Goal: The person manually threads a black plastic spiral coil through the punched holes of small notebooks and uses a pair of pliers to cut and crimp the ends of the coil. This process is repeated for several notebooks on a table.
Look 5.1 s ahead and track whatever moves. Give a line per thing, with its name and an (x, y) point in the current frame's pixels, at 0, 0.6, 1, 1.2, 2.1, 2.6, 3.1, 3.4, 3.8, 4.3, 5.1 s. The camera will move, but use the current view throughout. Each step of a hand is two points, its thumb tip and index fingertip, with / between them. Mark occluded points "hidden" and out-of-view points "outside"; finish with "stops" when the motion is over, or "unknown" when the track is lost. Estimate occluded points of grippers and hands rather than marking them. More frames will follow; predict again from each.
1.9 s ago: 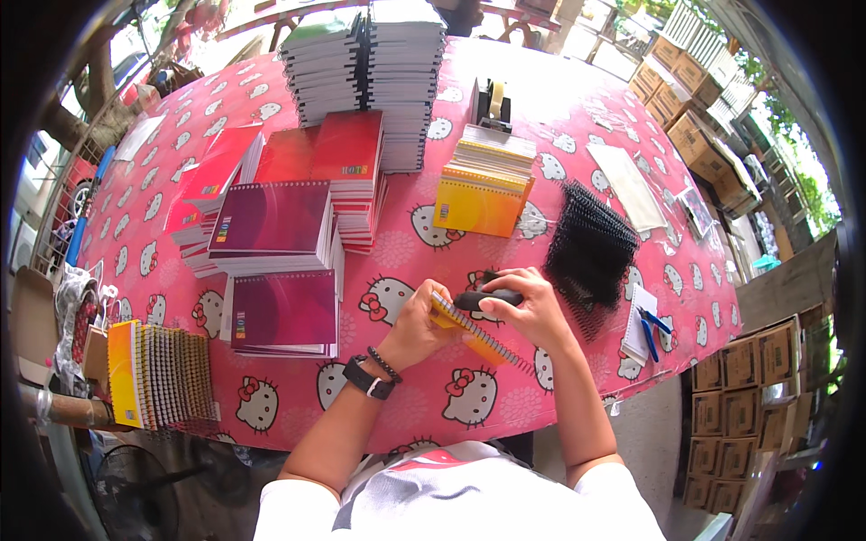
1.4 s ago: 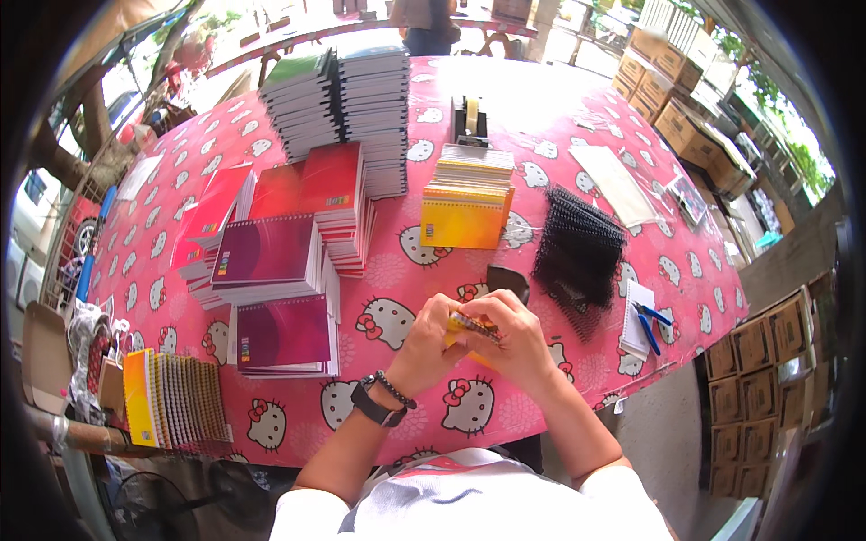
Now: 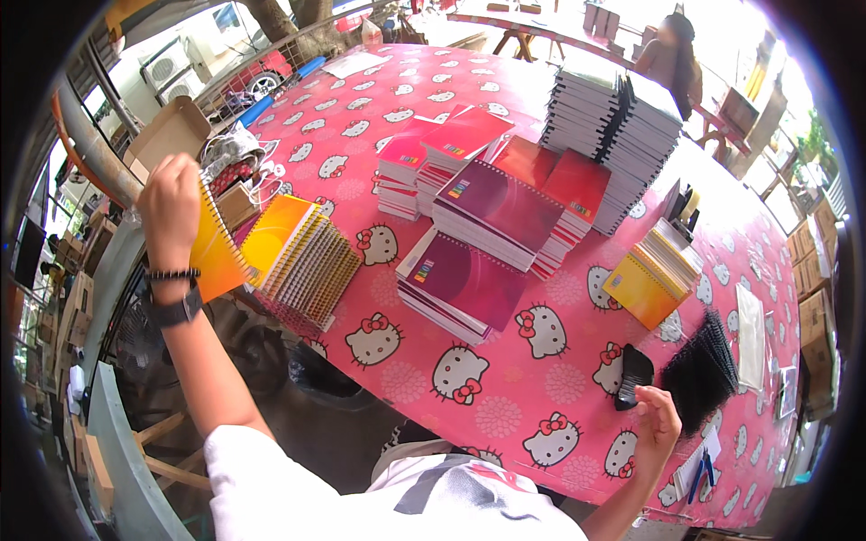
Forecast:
small yellow notebook: (216, 252) (288, 208) (282, 229) stops
black spiral coil: (225, 230) (297, 222) (294, 240) stops
small yellow notebook: (639, 293) (639, 293) (639, 293) (650, 279) (598, 398) stops
black spiral coil: hidden hidden hidden hidden hidden (666, 404) (633, 435) (632, 433) (628, 436) (615, 447) (612, 439)
left hand: (192, 166)/(195, 173) (303, 261)/(271, 197) (336, 259)/(303, 196) (417, 308)/(398, 227) (575, 395)/(600, 387) (587, 399)/(602, 394) (587, 398)/(597, 393) (588, 397)/(597, 392) (588, 398)/(597, 393) (582, 409)/(595, 397) (595, 430)/(609, 413)
right hand: (638, 403)/(641, 391) (629, 405)/(631, 396) (654, 291)/(664, 275) (667, 286)/(675, 275) (628, 383)/(630, 378) (676, 396)/(681, 395) (621, 433)/(632, 419) (621, 430)/(629, 419) (615, 430)/(624, 418) (610, 440)/(622, 416) (604, 432)/(624, 398)

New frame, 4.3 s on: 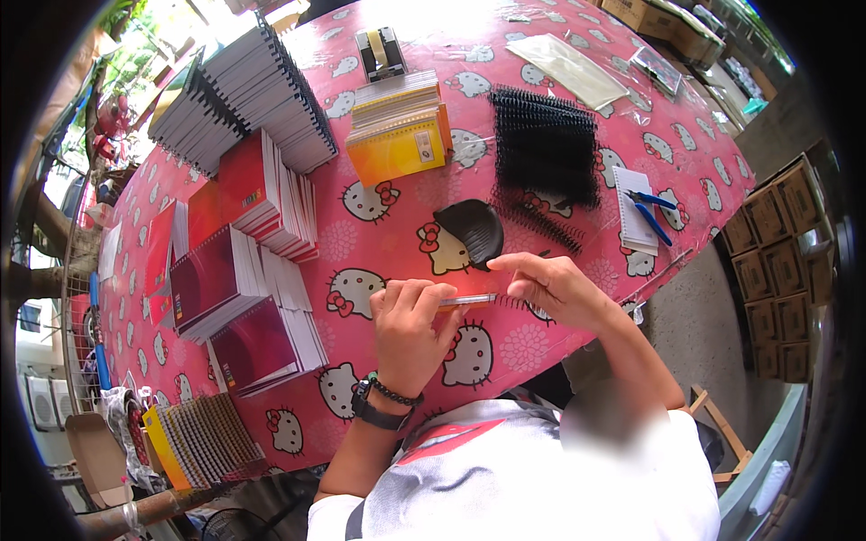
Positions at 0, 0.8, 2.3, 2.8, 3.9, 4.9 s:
black curved rubber pad: (474, 230) (474, 230) (486, 282) (474, 275) (469, 254) (470, 273)
small yellow notebook: (440, 303) (436, 303) (434, 313) (433, 307) (446, 304) (402, 329)
black spiral coil: (524, 304) (508, 306) (508, 311) (491, 317) (475, 289) (418, 303)
left hand: (456, 310)/(450, 294) (487, 312)/(478, 291) (462, 317)/(446, 306) (448, 308)/(411, 275) (456, 300)/(419, 284) (410, 319)/(397, 307)
right hand: (511, 305)/(497, 275) (494, 308)/(473, 267) (505, 295)/(488, 283) (490, 280)/(477, 268) (450, 289)/(440, 238) (422, 323)/(409, 298)

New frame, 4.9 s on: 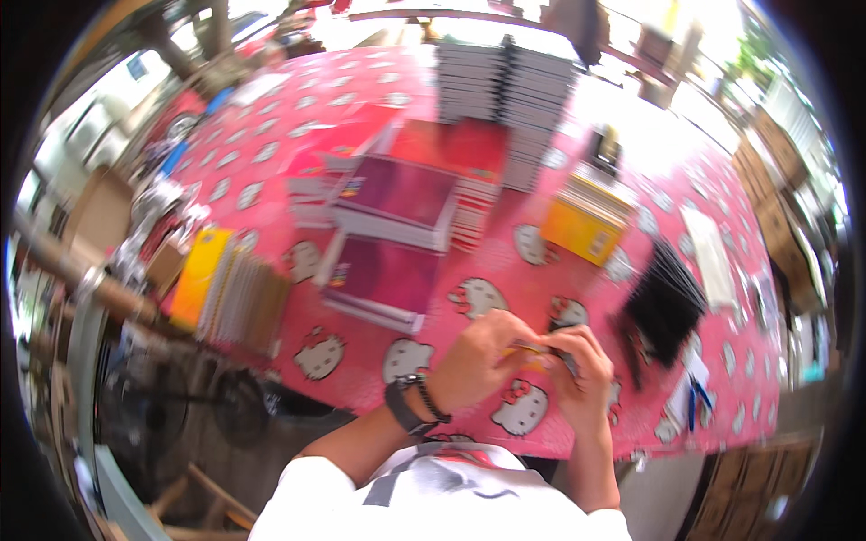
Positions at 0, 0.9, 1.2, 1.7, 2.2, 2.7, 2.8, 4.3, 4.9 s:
small yellow notebook: (530, 356) (197, 276) (203, 278) (207, 273) (204, 281) (192, 282) stops
black spiral coil: (534, 346) (220, 277) (223, 277) (234, 273) (230, 288) (210, 288) stops
small yellow notebook: (580, 231) (580, 231) (580, 231) (580, 231) (580, 231) (580, 231) (580, 231) (498, 367) (491, 365)
black spiral coil: hidden hidden hidden hidden hidden hidden hidden (622, 333) (608, 349)
left hand: (527, 353)/(529, 338) (170, 311)/(162, 297) (154, 316)/(166, 289) (163, 313)/(182, 283) (165, 308)/(181, 285) (147, 390)/(134, 376) (164, 394)/(139, 374) (504, 378)/(519, 371) (502, 373)/(518, 369)
right hand: (534, 361)/(543, 339) (597, 336)/(594, 325) (439, 351)/(426, 335) (233, 225)/(238, 215) (230, 226)/(233, 233) (486, 235)/(480, 215) (580, 222)/(585, 202) (611, 335)/(617, 331) (603, 350)/(601, 331)

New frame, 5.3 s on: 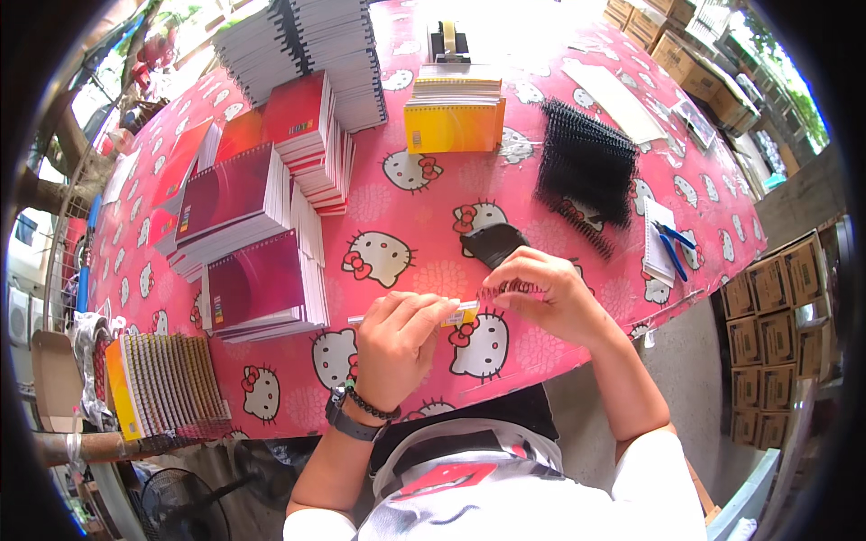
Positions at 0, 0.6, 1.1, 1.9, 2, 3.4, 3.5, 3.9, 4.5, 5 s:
black curved rubber pad: (497, 245) (497, 245) (497, 245) (497, 245) (497, 245) (497, 245) (497, 245) (487, 285) (505, 356) (479, 346)
small yellow notebook: (430, 316) (453, 359) (418, 323) (426, 324) (427, 324) (426, 327) (423, 327) (430, 344) (424, 337) (419, 340)
black spiral coil: (517, 288) (515, 306) (509, 305) (513, 306) (514, 306) (527, 356) (521, 354) (515, 370) (486, 362) (489, 358)
left hand: (437, 316)/(451, 302) (419, 387)/(410, 389) (385, 336)/(376, 320) (459, 327)/(458, 318) (458, 328)/(458, 319) (493, 351)/(484, 334) (489, 351)/(480, 334) (477, 353)/(462, 336) (454, 358)/(449, 325) (420, 348)/(379, 294)
right hand: (502, 296)/(493, 279) (471, 300)/(454, 298) (474, 318)/(477, 309) (496, 316)/(484, 298) (497, 316)/(485, 300) (493, 306)/(486, 239) (472, 301)/(480, 237) (497, 317)/(491, 276) (514, 356)/(488, 330) (493, 354)/(470, 325)

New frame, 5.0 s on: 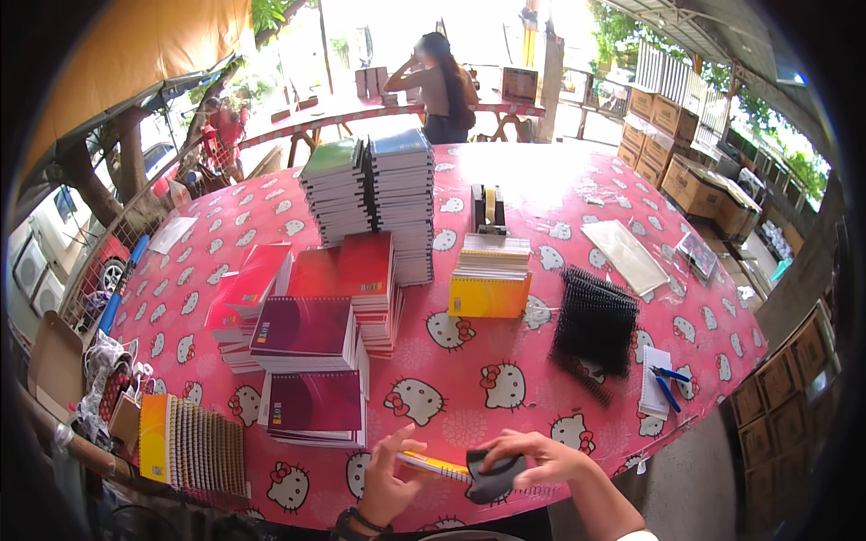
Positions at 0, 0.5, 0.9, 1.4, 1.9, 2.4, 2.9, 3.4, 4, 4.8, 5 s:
black curved rubber pad: (494, 475) (473, 454) (465, 460) (491, 407) (491, 407) (491, 407) (491, 407) (491, 407) (491, 407) (478, 408) (462, 416)
small yellow notebook: (441, 468) (442, 467) (440, 464) (458, 452) (456, 461) (457, 465) (458, 464) (460, 453) (152, 433) (162, 404) (153, 413)
black spiral coil: (501, 484) (488, 483) (460, 468) (465, 435) (479, 445) (476, 448) (476, 457) (468, 443) (179, 443) (178, 413) (167, 421)
left hand: (443, 473)/(416, 428) (423, 465)/(422, 446) (418, 460)/(424, 439) (443, 441)/(445, 424) (448, 449)/(450, 440) (447, 455)/(448, 451) (451, 464)/(452, 460) (459, 457)/(442, 435) (121, 422)/(119, 400) (185, 422)/(150, 390) (177, 420)/(138, 388)
right hand: (504, 481)/(487, 459) (493, 474)/(473, 455) (475, 468)/(463, 443) (462, 447)/(460, 428) (455, 453)/(462, 434) (450, 460)/(463, 442) (451, 471)/(467, 451) (455, 456)/(460, 445) (495, 426)/(483, 397) (481, 408)/(479, 368) (499, 313)/(499, 291)

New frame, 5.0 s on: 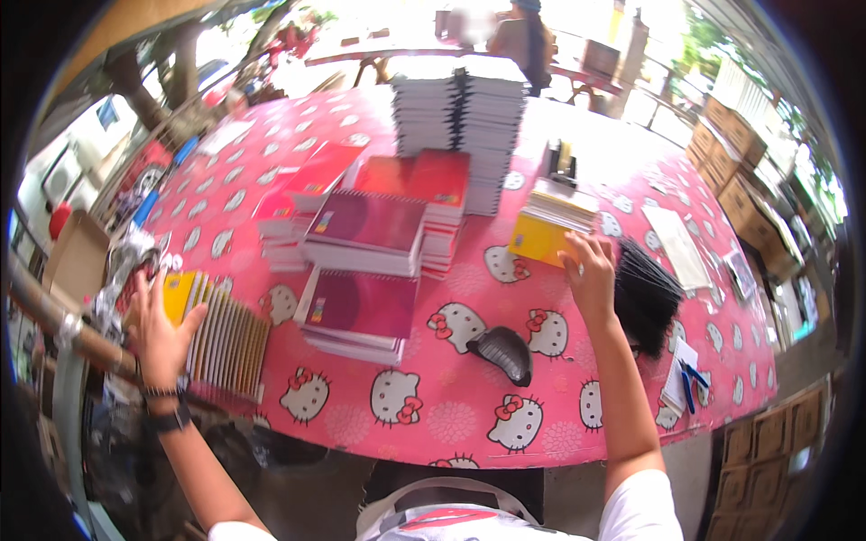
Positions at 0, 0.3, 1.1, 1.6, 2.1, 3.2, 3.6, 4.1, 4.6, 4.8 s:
black curved rubber pad: (503, 353) (503, 353) (503, 353) (503, 353) (503, 353) (503, 353) (497, 365) (556, 408) (541, 418) (550, 413)
small yellow notebook: (177, 298) (173, 314) stops
small yellow notebook: (541, 241) (554, 240) (490, 399) (506, 387) (502, 389) (480, 387) (473, 396) (488, 406) stops
black spiral coil: hidden hidden hidden (619, 343) (565, 387) (564, 421) (566, 425) (563, 436) (560, 439) (555, 434)
left hand: (202, 307)/(166, 271) (367, 383)/(346, 341) (482, 416)/(483, 389) (486, 404)/(512, 389) (493, 400)/(505, 389) (531, 422)/(527, 405) (527, 429)/(528, 412) (492, 420)/(485, 407) stops
right hand: (560, 262)/(566, 240) (581, 233)/(583, 225) (516, 392)/(517, 389) (614, 331)/(619, 325) (568, 392)/(563, 370) (538, 376)/(524, 354) (508, 395)/(483, 351) (577, 422)/(537, 393) (544, 417)/(525, 397) (551, 420)/(527, 398)

